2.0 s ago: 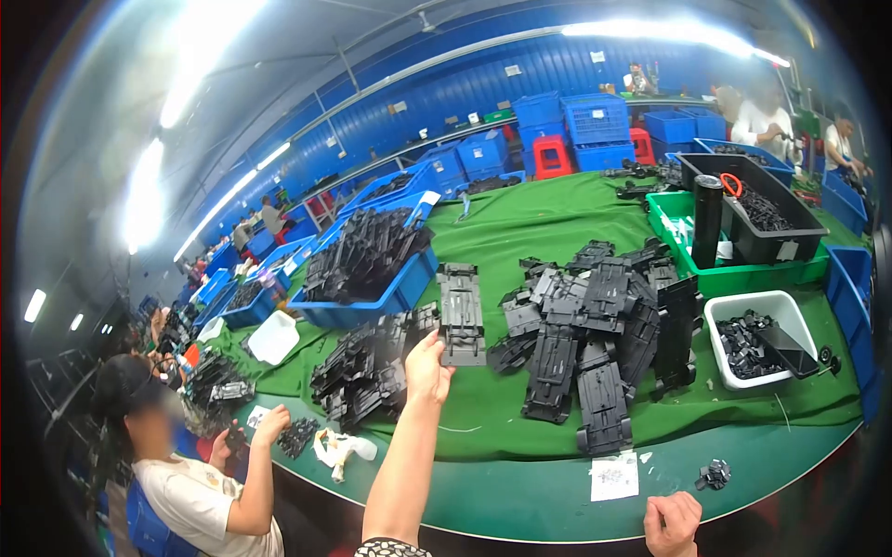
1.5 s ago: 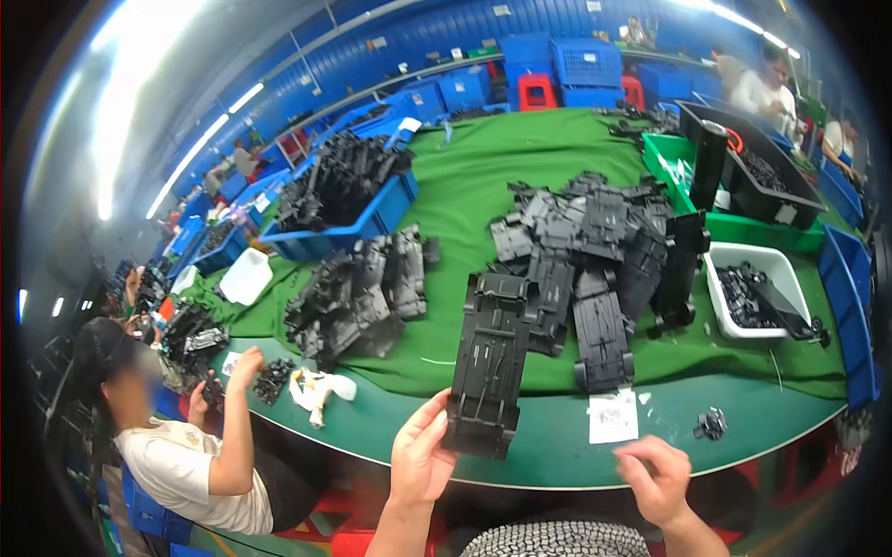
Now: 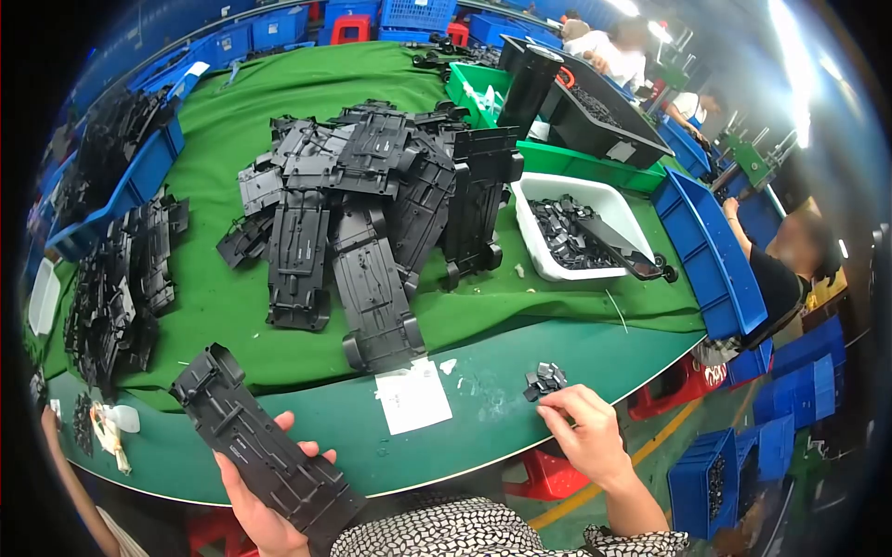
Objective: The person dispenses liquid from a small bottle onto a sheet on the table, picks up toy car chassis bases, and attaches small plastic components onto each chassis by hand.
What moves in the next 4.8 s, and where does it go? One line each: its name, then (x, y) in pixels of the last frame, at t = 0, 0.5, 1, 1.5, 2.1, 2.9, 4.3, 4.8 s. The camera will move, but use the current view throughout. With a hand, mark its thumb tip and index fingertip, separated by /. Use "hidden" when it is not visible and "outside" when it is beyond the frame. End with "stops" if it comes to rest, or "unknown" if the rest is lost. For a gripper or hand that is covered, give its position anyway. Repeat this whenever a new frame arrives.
black toy car chassis: (265, 450) (266, 451) (264, 450) (254, 456) (243, 455) stops
small black plastic component: hidden (522, 400) (497, 412) (463, 407) (418, 402) (408, 397) (366, 497) (362, 493)
left hand: (218, 452)/(269, 414) (226, 458)/(279, 426) (223, 461)/(272, 425) (218, 466)/(262, 430) (201, 470)/(252, 429) (204, 471)/(260, 428) (202, 477)/(271, 419) (203, 495)/(277, 424)
right hand: (547, 413)/(551, 403) (532, 408)/(527, 393) (507, 418)/(500, 409) (474, 411)/(464, 397) (439, 403)/(429, 399) (422, 399)/(419, 393) (399, 499)/(379, 498) (395, 499)/(376, 497)

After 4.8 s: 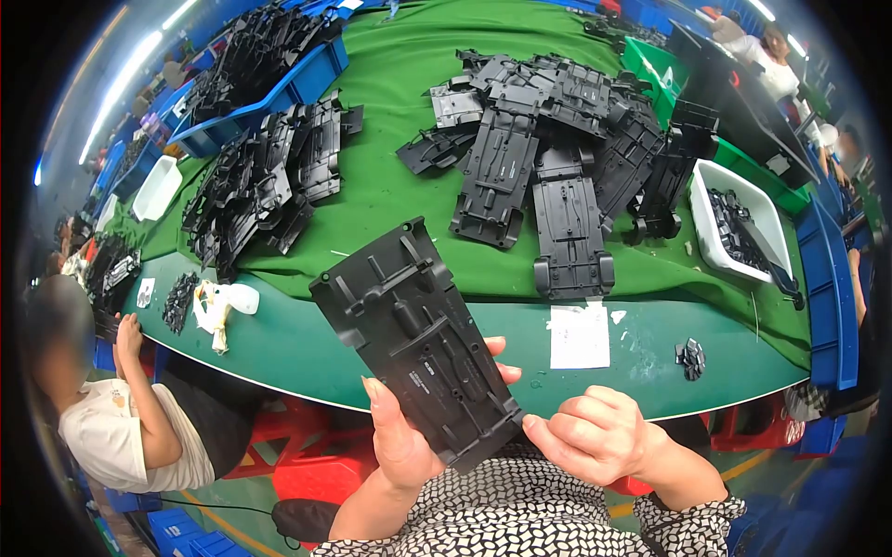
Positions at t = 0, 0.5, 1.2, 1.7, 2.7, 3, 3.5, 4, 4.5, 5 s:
black toy car chassis: (417, 345) (410, 356) (429, 376) (419, 355) (399, 346) (397, 344) (404, 343) (419, 332) (430, 327) (434, 323)
small black plastic component: hidden hidden hidden (710, 347) (593, 335) (583, 335) (576, 333) (594, 340) (541, 391) (478, 442)
left hand: (347, 383)/(461, 324) (321, 412)/(455, 337) (352, 417)/(468, 357) (352, 352)/(425, 314) (324, 360)/(419, 317) (332, 354)/(414, 316) (338, 346)/(422, 312) (356, 317)/(431, 286) (373, 315)/(450, 285) (391, 328)/(466, 293)
right hand: (547, 431)/(537, 423) (550, 423)/(548, 413) (540, 440)/(530, 442) (713, 350)/(716, 340) (610, 342)/(611, 336) (606, 343)/(599, 336) (593, 338)/(594, 333) (609, 338)/(610, 341) (556, 422)/(557, 410) (506, 447)/(487, 438)

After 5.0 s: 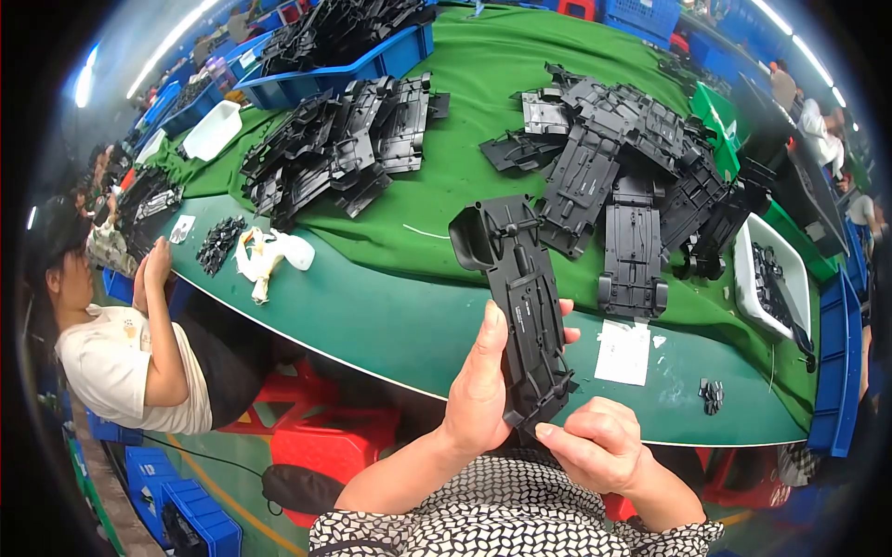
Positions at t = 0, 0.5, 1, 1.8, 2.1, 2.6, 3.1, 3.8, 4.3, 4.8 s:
black toy car chassis: (521, 309) (527, 310) (484, 303) (461, 314) (470, 314) (475, 322) (485, 330) (306, 112) hidden hidden
small black plastic component: (531, 432) (523, 434) (526, 420) (531, 420) (523, 417) (520, 417) (522, 422) hidden hidden hidden
left hand: (484, 305)/(551, 288) (486, 309)/(554, 292) (454, 373)/(510, 278) (423, 375)/(484, 273) (444, 383)/(494, 278) (464, 400)/(497, 278) (469, 412)/(504, 284) (263, 94)/(298, 71) (283, 74)/(291, 80) (612, 187)/(568, 121)
right hand: (553, 440)/(545, 428) (547, 449)/(538, 434) (547, 429)/(537, 429) (549, 419)/(535, 431) (541, 418)/(530, 430) (535, 418)/(527, 433) (535, 419)/(524, 433) (686, 422)/(679, 414) (685, 417)/(683, 415) (677, 416)/(679, 418)

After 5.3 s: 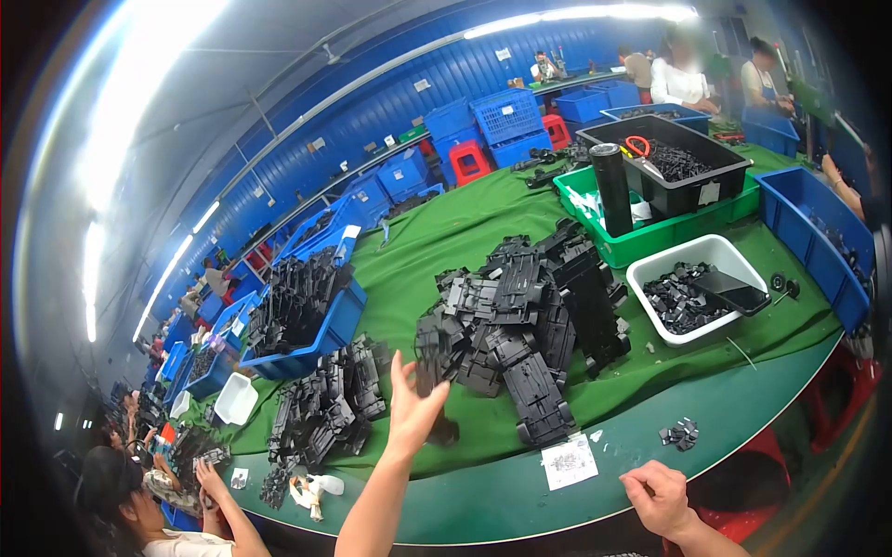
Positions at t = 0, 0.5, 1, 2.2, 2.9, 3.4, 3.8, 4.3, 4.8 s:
black toy car chassis: (438, 369) (513, 478) (467, 475) (458, 493) stops
small black plastic component: hidden hidden hidden (681, 429) (683, 422) (597, 459) (592, 462) (576, 454) (563, 457)
left hand: (446, 386)/(395, 352) (487, 509)/(489, 453) (414, 487)/(447, 451) (417, 495)/(458, 468) (417, 494)/(466, 469) (410, 502)/(461, 472) (414, 499)/(460, 471) (408, 502)/(464, 474) (409, 502)/(454, 473)
right hand: (629, 482)/(629, 480) (578, 475)/(581, 490) (540, 496)/(542, 507) (685, 434)/(690, 422) (691, 419)/(687, 417) (603, 458)/(600, 456) (602, 459)/(597, 456) (589, 457)/(582, 447) (578, 457)/(571, 452)

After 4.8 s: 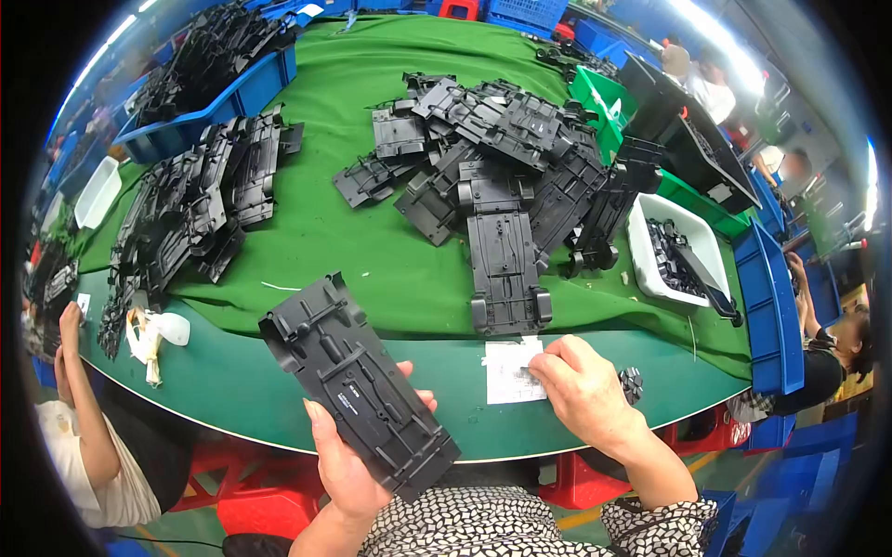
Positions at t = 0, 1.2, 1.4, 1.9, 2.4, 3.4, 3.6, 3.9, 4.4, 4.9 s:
black toy car chassis: (360, 389) (375, 386) (379, 389) (380, 388) (386, 390) (383, 387) (383, 387) (386, 389) (393, 396) (389, 448)
small black plastic component: (527, 369) (539, 367) (527, 372) (539, 369) (545, 378) (490, 452) (486, 452) (484, 449) (480, 449) (483, 464)
left hand: (298, 400)/(377, 358) (305, 393)/(382, 348) (311, 394)/(385, 348) (311, 391)/(386, 347) (315, 388)/(390, 343) (306, 411)/(406, 353) (311, 414)/(410, 355) (321, 420)/(417, 361) (325, 441)/(422, 370) (300, 514)/(452, 425)
right hand: (545, 375)/(543, 367) (550, 372)/(555, 369) (545, 380)/(542, 375) (552, 376)/(554, 373) (555, 375)/(563, 381) (518, 457)/(514, 454) (514, 456)/(512, 455) (515, 456)/(512, 455) (514, 461)/(504, 456) (497, 472)/(490, 474)

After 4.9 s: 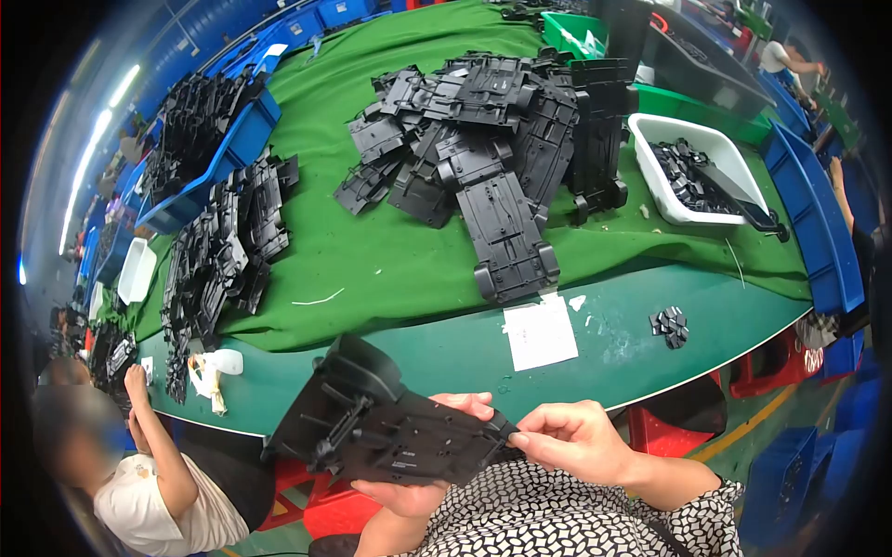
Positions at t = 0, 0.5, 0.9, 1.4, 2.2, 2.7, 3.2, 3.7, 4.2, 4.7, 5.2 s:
black toy car chassis: (390, 425) (393, 390) (391, 370) (391, 368) (386, 370) (379, 369) (374, 365) (371, 366) (369, 369) (380, 362) (395, 363)
small black plastic component: hidden hidden hidden (675, 309) (623, 333) (587, 342) (567, 333) (535, 336) (539, 329) (557, 346) (476, 453)
left hand: (320, 491)/(449, 397) (333, 431)/(390, 361) (330, 389)/(384, 336) (334, 387)/(388, 335) (328, 386)/(384, 335) (319, 388)/(381, 336) (314, 387)/(382, 334) (316, 385)/(378, 332) (313, 388)/(375, 334) (319, 373)/(377, 322) (339, 368)/(408, 320)
right hand: (519, 441)/(516, 444) (560, 427)/(555, 425) (684, 333)/(686, 320) (681, 320)/(682, 305) (635, 341)/(624, 329) (604, 347)/(596, 340) (587, 337)/(578, 323) (565, 344)/(551, 332) (558, 337)/(556, 327) (568, 342)/(574, 346) (502, 448)/(484, 446)

